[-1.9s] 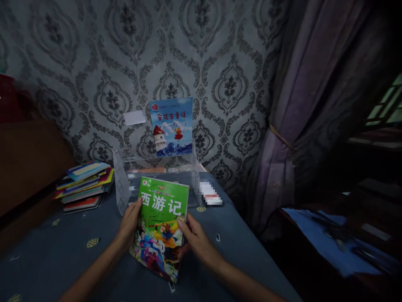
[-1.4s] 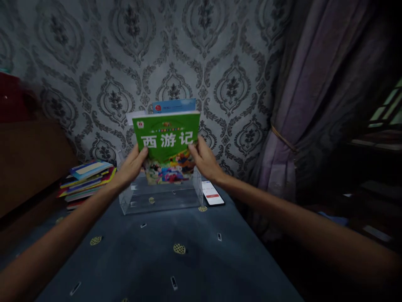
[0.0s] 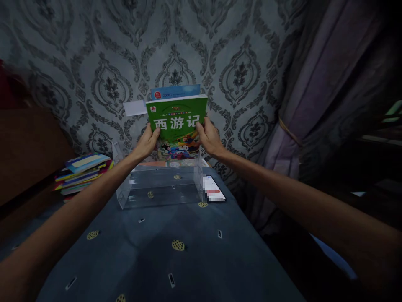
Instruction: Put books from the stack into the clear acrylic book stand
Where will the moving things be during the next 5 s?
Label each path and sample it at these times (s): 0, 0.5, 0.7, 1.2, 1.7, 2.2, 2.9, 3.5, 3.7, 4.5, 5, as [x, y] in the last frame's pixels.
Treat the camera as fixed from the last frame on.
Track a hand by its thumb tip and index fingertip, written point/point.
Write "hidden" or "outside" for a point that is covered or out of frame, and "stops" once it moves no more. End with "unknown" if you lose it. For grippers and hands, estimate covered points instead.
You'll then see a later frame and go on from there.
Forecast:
green Journey to the West book: [178, 131] [178, 141] stops
left hand: [161, 126]/[160, 121] [162, 136]/[160, 134] [161, 137]/[157, 130] [162, 136]/[158, 132] [161, 135]/[158, 130] [152, 126]/[151, 127] [149, 116]/[154, 121] [161, 116]/[162, 121] [161, 118]/[161, 123] [148, 117]/[152, 125] [157, 128]/[158, 138]
right hand: [195, 121]/[193, 123] [197, 130]/[197, 133] [196, 132]/[197, 133] [197, 132]/[198, 141] [197, 132]/[198, 140] [199, 127]/[197, 135] [215, 114]/[198, 123] [211, 100]/[188, 115] [209, 103]/[187, 116] [209, 115]/[192, 120] [197, 124]/[198, 135]

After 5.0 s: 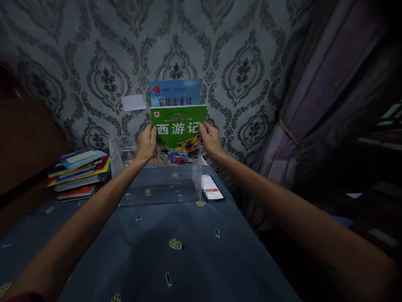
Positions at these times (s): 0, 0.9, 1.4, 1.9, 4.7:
left hand: [157, 124]/[157, 135] [155, 124]/[156, 133] [155, 126]/[153, 133] [157, 126]/[155, 133] [90, 169]/[87, 164]

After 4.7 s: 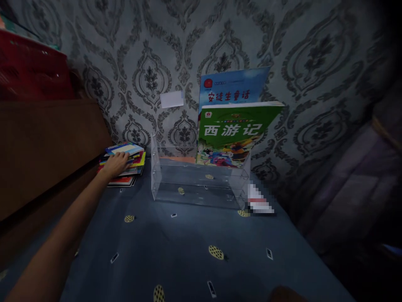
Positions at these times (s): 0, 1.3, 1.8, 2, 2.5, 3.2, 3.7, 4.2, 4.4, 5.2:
blue little carp storybook: [125, 150] [119, 159] [119, 165] [118, 172] [117, 188] [114, 226] [140, 261] [175, 271] [172, 268] [167, 245]
left hand: [130, 162]/[127, 157] [115, 172]/[120, 168] [122, 180]/[127, 169] [119, 189]/[127, 178] [110, 209]/[122, 196] [94, 257]/[121, 234] outside/[148, 280] outside outside/[177, 300] [136, 238]/[163, 250]

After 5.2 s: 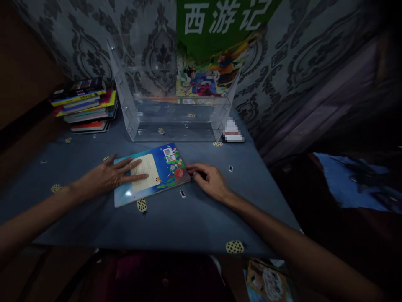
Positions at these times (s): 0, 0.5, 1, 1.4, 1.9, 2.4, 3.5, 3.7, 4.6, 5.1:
blue little carp storybook: [149, 173] [148, 171] [150, 171] [150, 172] [151, 172] [151, 172] [151, 172] [150, 172] [142, 183] [153, 178]
left hand: [117, 171]/[145, 177] [179, 186]/[178, 175] [179, 181]/[180, 175] [179, 180]/[181, 176] [178, 180]/[180, 177] [178, 182]/[180, 177] [179, 183]/[180, 177] [179, 184]/[180, 177] [132, 173]/[127, 172] [145, 180]/[138, 178]
right hand: [193, 173]/[183, 168] [193, 173]/[183, 171] [196, 170]/[186, 164] [196, 172]/[184, 165] [196, 173]/[184, 167] [196, 174]/[184, 169] [196, 176]/[183, 173] [194, 180]/[184, 178] [172, 188]/[171, 168] [170, 166]/[169, 150]

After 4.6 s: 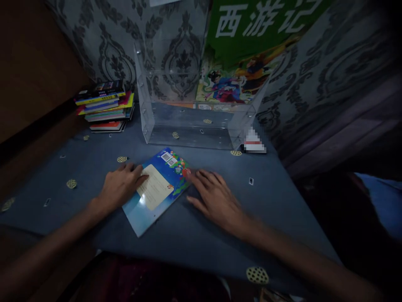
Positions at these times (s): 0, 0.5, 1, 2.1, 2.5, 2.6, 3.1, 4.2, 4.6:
blue little carp storybook: [155, 188] [165, 183] [166, 184] [169, 185] [169, 186] [169, 186] [166, 184] [165, 189] [165, 188]
left hand: [145, 175]/[139, 174] [158, 185]/[151, 181] [184, 227]/[188, 215] [182, 224]/[188, 219] [183, 224]/[188, 219] [182, 225]/[189, 219] [184, 228]/[187, 217] [189, 167]/[191, 160] [186, 166]/[191, 159]
right hand: [186, 197]/[186, 175] [184, 172]/[183, 155] [185, 171]/[184, 156] [188, 220]/[184, 180] [189, 225]/[184, 180] [189, 226]/[184, 180] [187, 232]/[185, 179] [190, 233]/[185, 179] [191, 232]/[186, 178]

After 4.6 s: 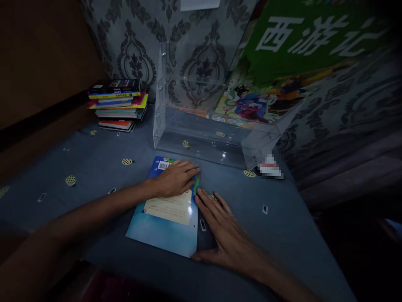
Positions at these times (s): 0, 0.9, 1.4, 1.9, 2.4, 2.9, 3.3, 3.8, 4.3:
blue little carp storybook: [169, 201] [167, 199] [167, 199] [167, 198] [167, 200] [168, 199] [168, 199] [162, 213] [153, 241]
left hand: [195, 180]/[201, 172] [162, 167]/[166, 165] [162, 167]/[167, 163] [162, 167]/[165, 164] [161, 167]/[166, 164] [162, 167]/[167, 163] [162, 167]/[167, 163] [165, 175]/[173, 170] [171, 193]/[183, 192]
right hand: [192, 257]/[194, 195] [159, 182]/[169, 162] [177, 185]/[185, 165] [137, 242]/[132, 215] [152, 260]/[138, 235] [176, 215]/[173, 186] [185, 184]/[186, 167] [183, 220]/[186, 186] [180, 301]/[182, 233]

